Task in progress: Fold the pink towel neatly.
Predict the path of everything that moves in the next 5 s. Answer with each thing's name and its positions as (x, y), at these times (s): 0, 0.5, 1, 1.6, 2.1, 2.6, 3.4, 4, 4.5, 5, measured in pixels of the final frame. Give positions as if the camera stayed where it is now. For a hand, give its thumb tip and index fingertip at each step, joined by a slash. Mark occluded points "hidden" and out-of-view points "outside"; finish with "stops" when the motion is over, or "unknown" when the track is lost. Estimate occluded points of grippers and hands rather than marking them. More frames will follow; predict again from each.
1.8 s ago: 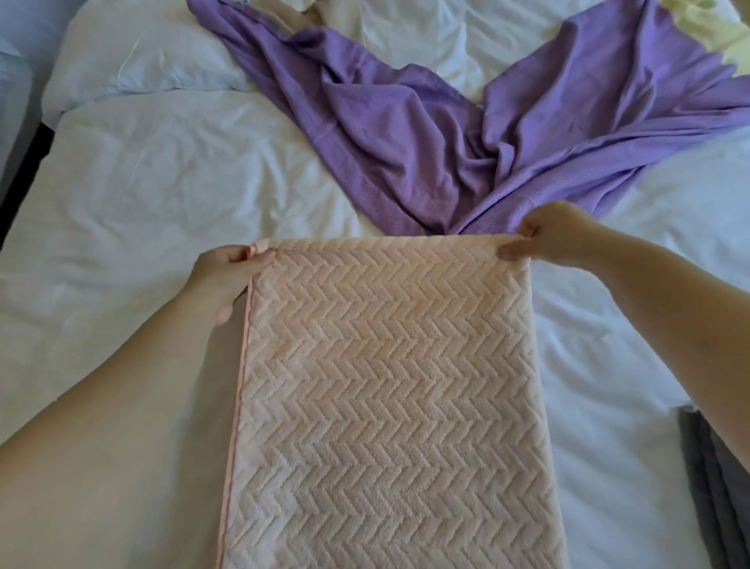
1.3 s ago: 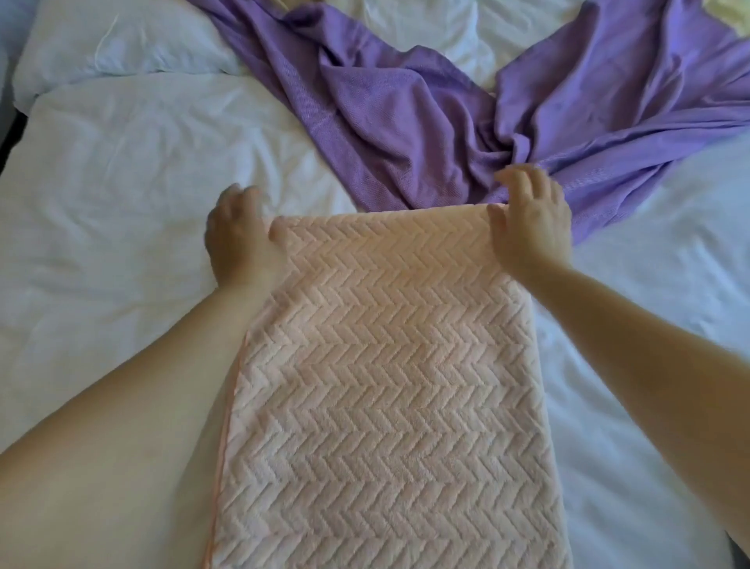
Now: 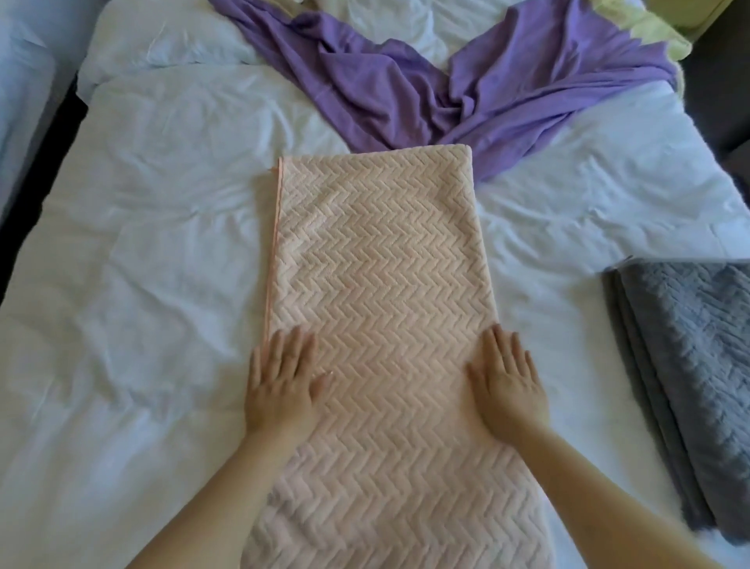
pink herringbone towel: (384, 340) (384, 340) (384, 340) (386, 312) (383, 303) (381, 296) (381, 288) (384, 329) (398, 342) (387, 284)
left hand: (328, 374)/(308, 331) (314, 509)/(298, 460) outside (238, 546)/(242, 522) (263, 302)/(270, 296) (329, 291)/(333, 268) (301, 420)/(286, 356) (267, 464)/(272, 422) (247, 372)/(257, 375) (273, 207)/(286, 239)
right hand: (475, 359)/(494, 325) (482, 511)/(496, 453) outside (565, 526)/(559, 518) (515, 293)/(512, 311) (465, 274)/(461, 257) (491, 388)/(501, 336) (516, 446)/(497, 401) (571, 376)/(551, 360) (496, 203)/(481, 221)

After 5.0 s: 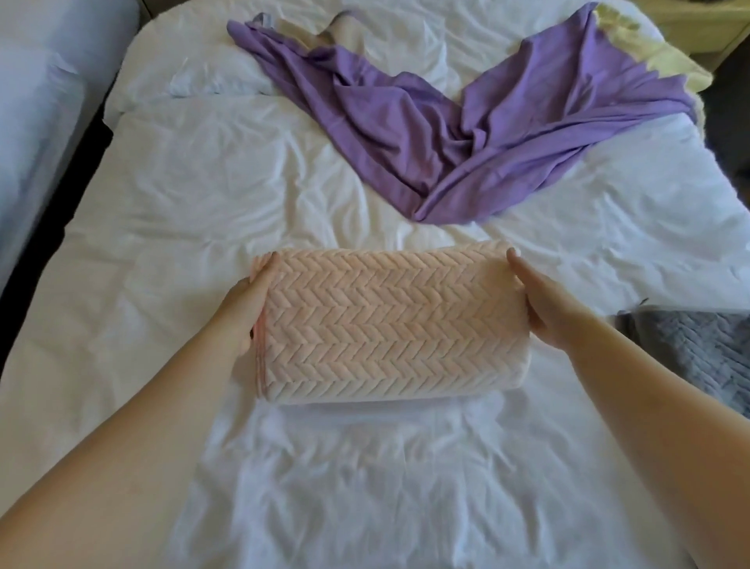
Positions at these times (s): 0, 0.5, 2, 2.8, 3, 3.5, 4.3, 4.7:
pink herringbone towel: (391, 323) (397, 321) (394, 315) (387, 314) (389, 309) (389, 309) (397, 356) (393, 358)
left hand: (281, 248)/(294, 275) (289, 268)/(277, 264) (297, 243)/(291, 271) (274, 237)/(262, 243) (380, 272)/(386, 243) (363, 328)/(358, 294) (280, 357)/(271, 385) (298, 346)/(295, 366)
right hand: (503, 249)/(488, 262) (482, 274)/(488, 281) (474, 232)/(488, 254) (427, 266)/(428, 240) (422, 262)/(420, 238) (430, 330)/(430, 294) (503, 392)/(507, 421) (493, 350)/(490, 363)

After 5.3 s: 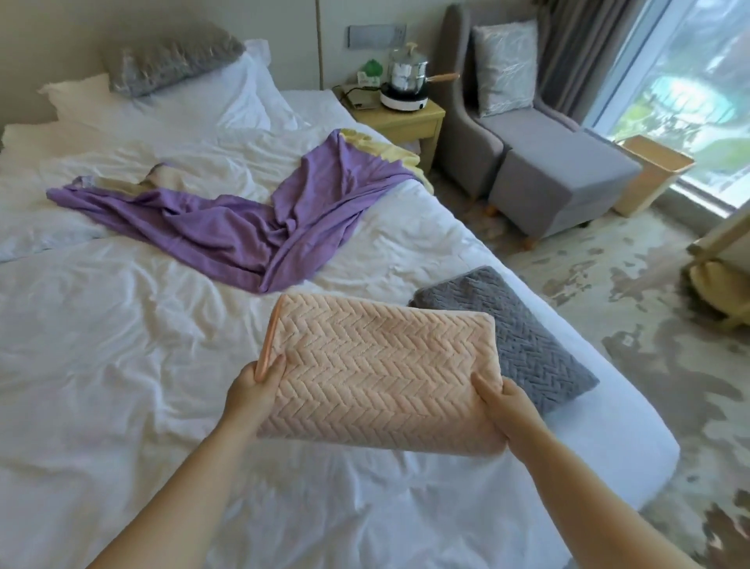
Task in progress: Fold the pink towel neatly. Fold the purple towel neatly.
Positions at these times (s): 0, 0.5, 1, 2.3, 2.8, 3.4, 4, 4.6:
pink herringbone towel: (381, 372) (520, 323) (509, 331) (497, 326) stops
purple towel with yellow and beige panels: (275, 223) (275, 223) (275, 223) (275, 223) (275, 223) (275, 223) (293, 230) (297, 259)
left hand: (281, 353)/(279, 367) (453, 254)/(443, 265) (457, 247)/(445, 267) (503, 304)/(511, 284) (450, 284)/(449, 266) (248, 334)/(229, 320) (243, 342)/(226, 329) (254, 328)/(249, 331)
right hand: (474, 370)/(474, 378) (594, 365)/(584, 367) (580, 370)/(580, 380) (540, 338)/(571, 329) (521, 316)/(541, 303) (354, 320)/(351, 307) (300, 271)/(304, 269) (309, 293)/(318, 306)

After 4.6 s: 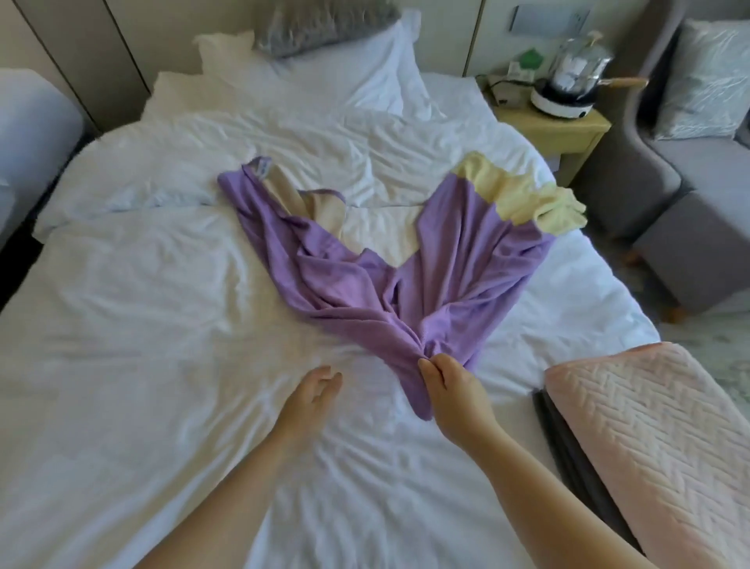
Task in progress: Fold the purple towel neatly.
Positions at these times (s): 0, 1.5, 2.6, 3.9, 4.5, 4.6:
purple towel with yellow and beige panels: (404, 287) (258, 241) (341, 224) (330, 248) (331, 213) (365, 223)

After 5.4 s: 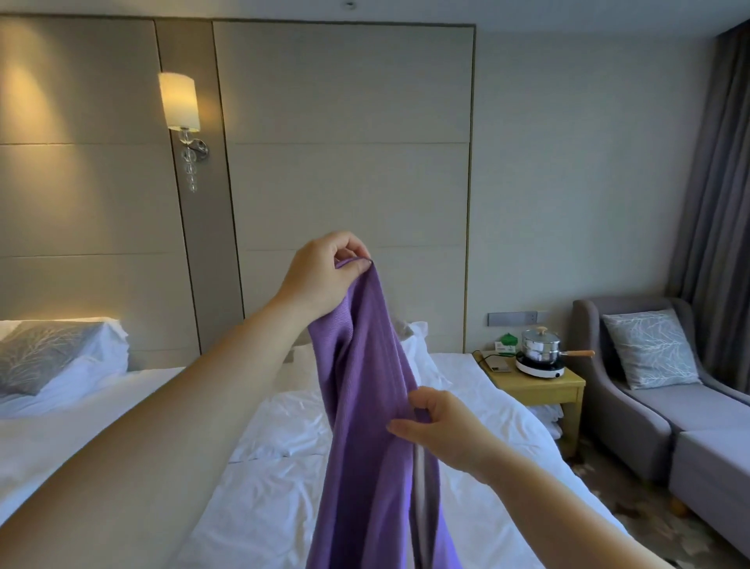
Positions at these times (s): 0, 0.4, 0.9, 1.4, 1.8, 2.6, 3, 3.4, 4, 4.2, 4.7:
purple towel with yellow and beige panels: (373, 434) (375, 398) (404, 496) (354, 456) (382, 522) (362, 463) (409, 529) (400, 522) (386, 496) (397, 508) (390, 507)
left hand: (367, 261)/(368, 260) (291, 266)/(295, 253) (401, 363)/(400, 377) (333, 275)/(331, 287) (388, 373)/(397, 378) (328, 294)/(334, 305) (403, 446)/(396, 416) (410, 418)/(417, 419) (368, 401)/(364, 393) (390, 435)/(388, 397) (389, 407)/(371, 406)
right hand: (389, 424)/(410, 433) (434, 307)/(426, 314) (413, 391)/(412, 401) (434, 419)/(423, 427) (410, 395)/(400, 403) (424, 439)/(418, 427) (400, 436)/(424, 431) (426, 454)/(460, 442) (444, 409)/(448, 416) (430, 411)/(443, 413) (421, 408)/(419, 400)

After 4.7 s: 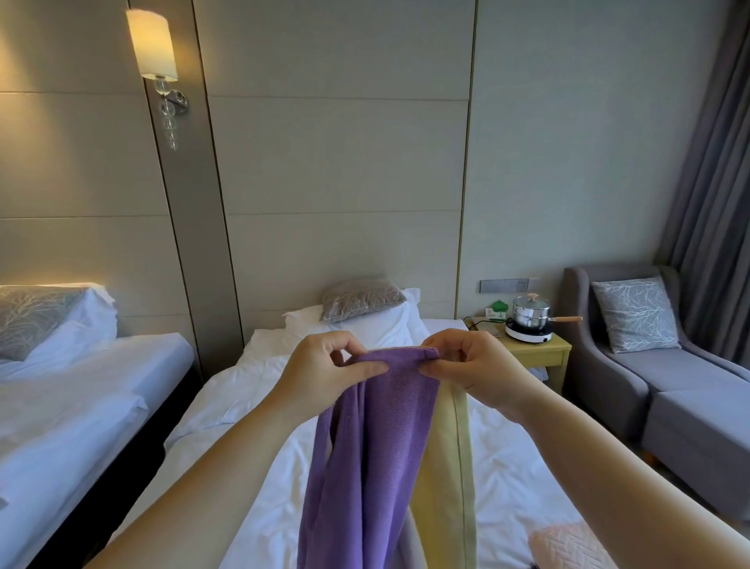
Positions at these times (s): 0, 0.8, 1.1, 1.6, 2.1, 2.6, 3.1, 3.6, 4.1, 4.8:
purple towel with yellow and beige panels: (389, 463) (370, 483) (375, 486) (359, 486) (320, 425) (322, 422) (339, 501) (329, 462) (326, 451) (319, 444)
left hand: (388, 367)/(369, 366) (388, 357)/(383, 348) (384, 355)/(384, 352) (374, 342)/(377, 339) (324, 231)/(328, 228) (250, 246)/(265, 241) (375, 377)/(354, 383) (358, 294)/(345, 304) (352, 279)/(339, 292) (309, 290)/(297, 300)
right hand: (421, 368)/(418, 360) (389, 389)/(391, 385) (389, 380)/(387, 375) (375, 375)/(376, 376) (341, 405)/(339, 402) (379, 355)/(375, 368) (380, 384)/(382, 385) (366, 398)/(363, 392) (390, 386)/(368, 388) (378, 375)/(375, 391)

